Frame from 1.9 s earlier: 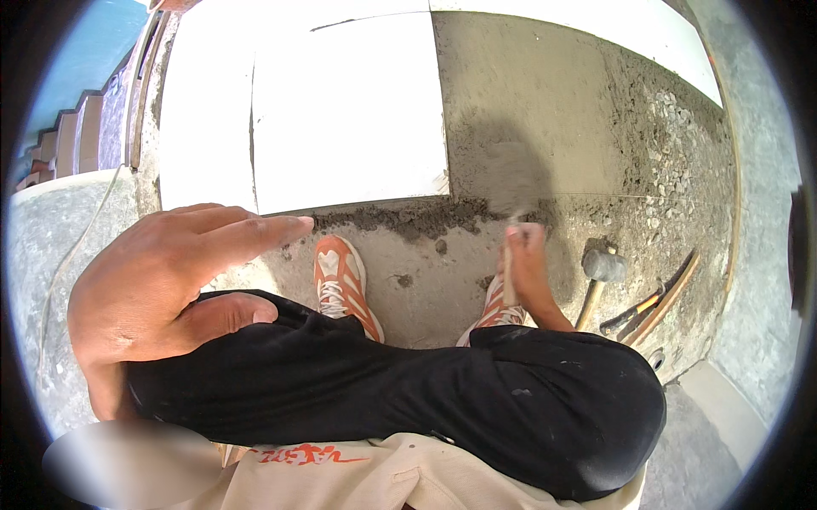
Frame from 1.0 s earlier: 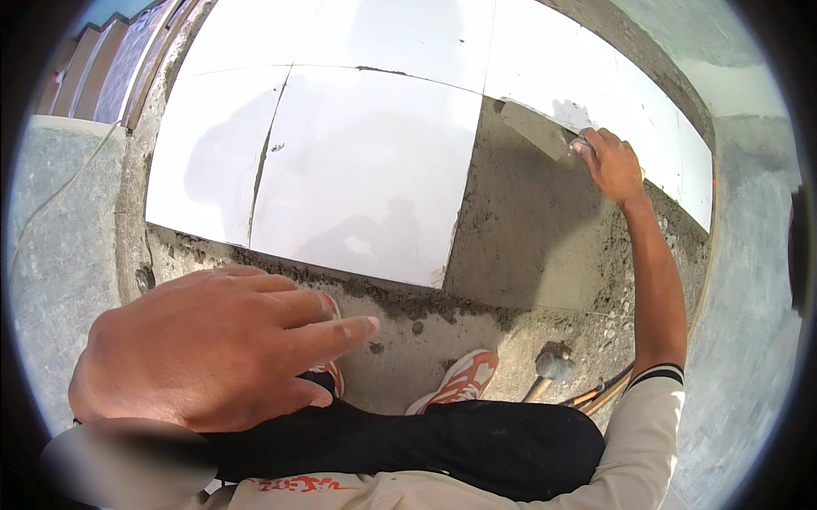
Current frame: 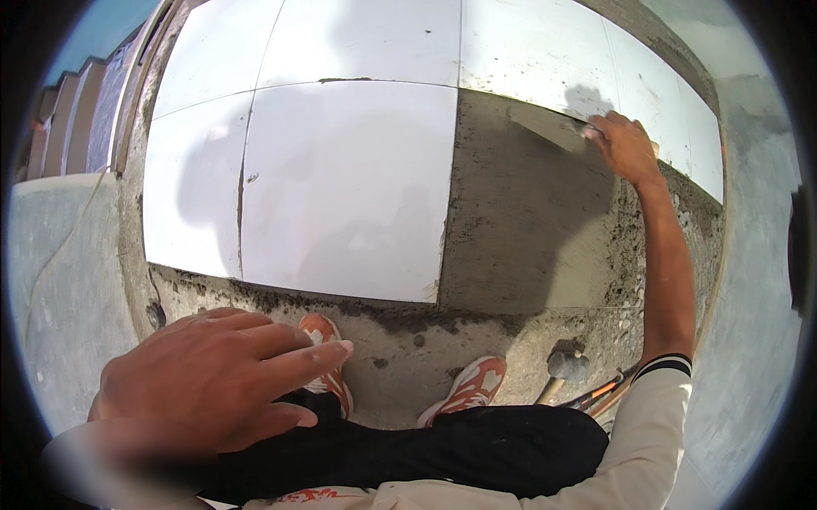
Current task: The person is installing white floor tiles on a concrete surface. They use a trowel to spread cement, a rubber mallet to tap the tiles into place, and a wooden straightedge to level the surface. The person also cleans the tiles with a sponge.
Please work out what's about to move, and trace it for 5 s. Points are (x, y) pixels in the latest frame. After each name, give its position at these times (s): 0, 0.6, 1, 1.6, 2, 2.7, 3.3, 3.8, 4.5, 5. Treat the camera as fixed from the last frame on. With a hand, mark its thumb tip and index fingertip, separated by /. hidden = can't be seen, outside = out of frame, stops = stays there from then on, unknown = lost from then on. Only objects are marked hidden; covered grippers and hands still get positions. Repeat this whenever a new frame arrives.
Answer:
steel trowel with wooden handle: (559, 130) (595, 156) (655, 241) (609, 241) (599, 297) (620, 311) (641, 287) (660, 302) (642, 276) (653, 302)
left hand: (314, 429)/(337, 349) (337, 432)/(367, 347) (344, 433)/(369, 347) (393, 444)/(432, 369) (386, 455)/(434, 378) (366, 459)/(432, 383) (383, 472)/(419, 385) (370, 479)/(394, 396) (337, 470)/(350, 378) (333, 455)/(345, 371)
right hand: (593, 131)/(596, 121) (627, 172)/(633, 164) (650, 259)/(652, 265) (616, 259)/(607, 269) (610, 314)/(607, 320) (610, 334)/(615, 333) (616, 286)/(614, 293) (648, 309)/(660, 315) (622, 284)/(623, 297) (642, 307)/(642, 315)

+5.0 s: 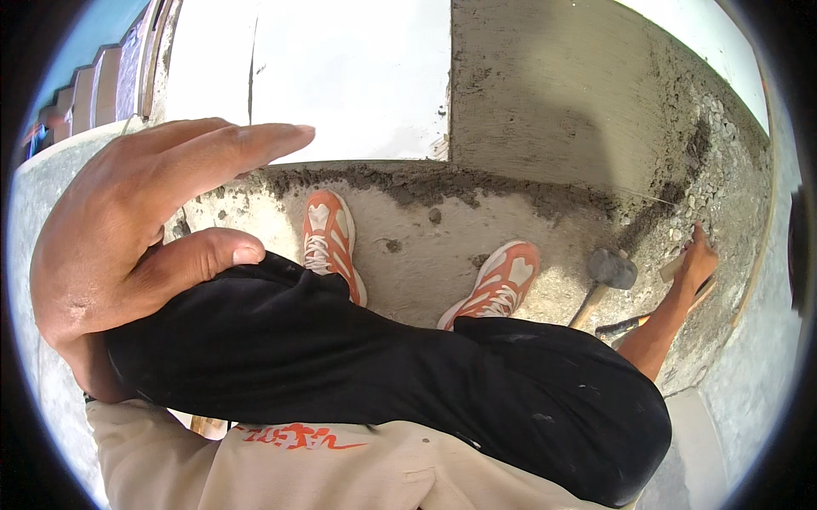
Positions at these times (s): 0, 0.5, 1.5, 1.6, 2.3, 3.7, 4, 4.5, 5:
steel trowel with wooden handle: (709, 219) (665, 163) (296, 174) (298, 173) (327, 172) (501, 178) (544, 141) (544, 132) (546, 133)
left hand: (245, 252)/(278, 134) (220, 207)/(238, 93) (125, 191)/(108, 131) (123, 188)/(106, 128) (147, 224)/(126, 159) (156, 198)/(152, 93) (159, 199)/(147, 102) (149, 200)/(137, 110) (168, 199)/(156, 95)
right hand: (697, 222)/(696, 234) (650, 205)/(659, 205) (338, 203)/(321, 176) (335, 204)/(317, 177) (378, 213)/(362, 178) (538, 224)/(546, 203) (559, 185)/(569, 155) (562, 180)/(569, 153) (564, 178)/(572, 155)

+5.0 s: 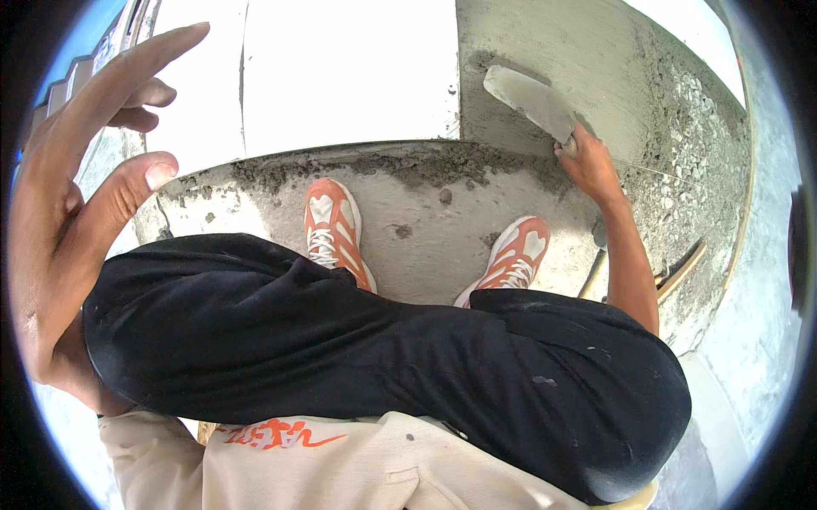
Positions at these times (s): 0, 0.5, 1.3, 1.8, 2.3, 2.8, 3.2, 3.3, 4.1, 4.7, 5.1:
steel trowel with wooden handle: (541, 111) (653, 117) (533, 108) (507, 92) (533, 120) (494, 117) (490, 119) (488, 120) (522, 114) (516, 123) (555, 126)
left hand: (175, 166)/(161, 48) (175, 161)/(165, 42) (187, 151)/(177, 37) (187, 154)/(180, 38) (191, 147)/(193, 31) (185, 160)/(180, 37) (184, 171)/(178, 43) (185, 172)/(179, 45) (189, 166)/(182, 43) (184, 152)/(211, 41) (191, 137)/(230, 26)
right hand: (561, 153)/(567, 130) (608, 150)/(615, 145) (540, 172)/(551, 154) (525, 149)/(534, 131) (534, 163)/(528, 165) (491, 161)/(487, 169) (474, 163)/(476, 167) (472, 162)/(475, 168) (506, 145)/(503, 152) (510, 169)/(519, 170) (550, 172)/(553, 173)

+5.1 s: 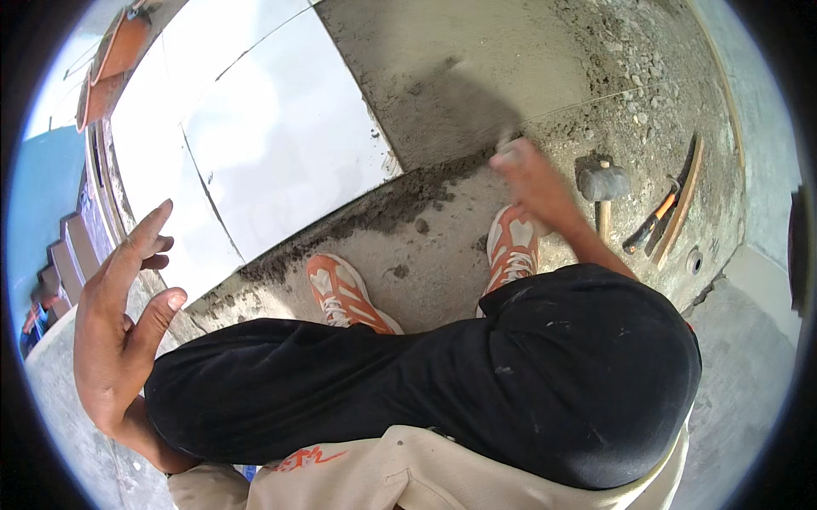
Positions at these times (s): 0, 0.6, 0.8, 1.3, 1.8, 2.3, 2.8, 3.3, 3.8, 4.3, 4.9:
steel trowel with wooden handle: (483, 112) (602, 92) (546, 93) (583, 97) (429, 105) (582, 75) (593, 70) (558, 53) (579, 39) (574, 74) (620, 120)
left hand: (176, 292)/(160, 210) (186, 271)/(178, 183) (193, 262)/(188, 168) (195, 249)/(200, 161) (208, 258)/(200, 163) (206, 258)/(202, 159) (211, 263)/(206, 164) (207, 256)/(205, 160) (214, 258)/(212, 162) (219, 258)/(214, 156) (217, 261)/(214, 164)
right hand: (497, 159)/(507, 156) (597, 118)/(596, 126) (553, 141)/(556, 133) (592, 129)/(590, 135) (447, 151)/(456, 150) (589, 99)/(587, 107) (583, 94)/(579, 101) (570, 78)/(568, 87) (575, 57)/(570, 63) (560, 87)/(556, 95) (609, 137)/(601, 138)

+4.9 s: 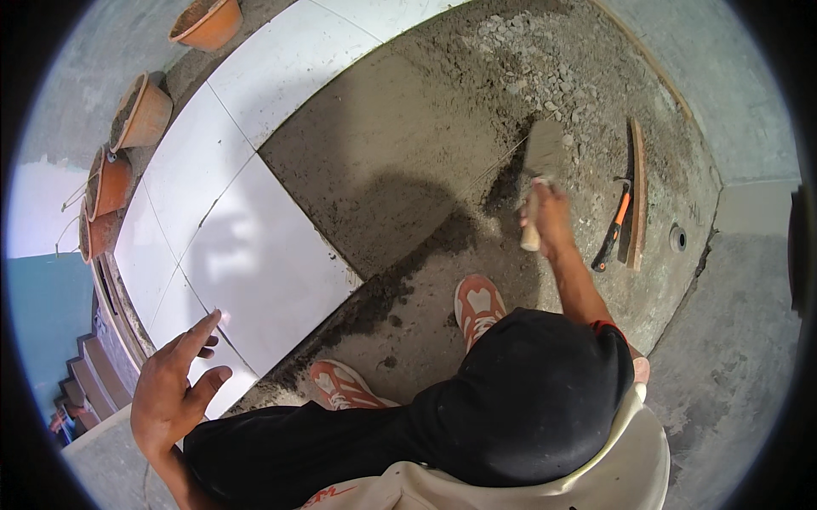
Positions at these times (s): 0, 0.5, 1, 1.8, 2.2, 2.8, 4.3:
steel trowel with wooden handle: (541, 159) (533, 130) (527, 152) (475, 178) (543, 104) (522, 145) (541, 166)
right hand: (534, 181)/(531, 184) (547, 155)/(557, 154) (537, 200)/(544, 190) (486, 211)/(488, 220) (556, 135)/(562, 131) (538, 187)/(540, 181) (537, 182)/(531, 194)

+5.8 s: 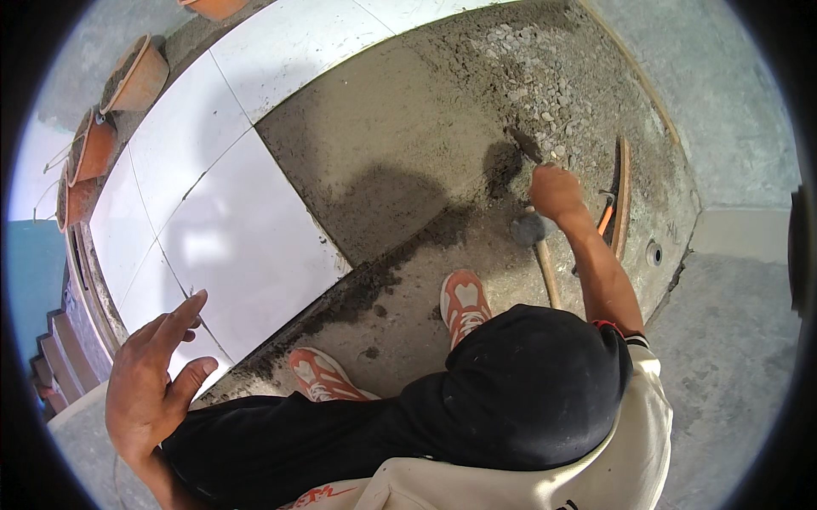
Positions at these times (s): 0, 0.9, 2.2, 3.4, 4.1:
steel trowel with wooden handle: (529, 148) (495, 180) (424, 132) (540, 155) (509, 175)
right hand: (543, 186)/(542, 186) (515, 199)/(505, 211) (433, 153)/(426, 162) (546, 175)/(544, 190) (511, 205)/(507, 217)

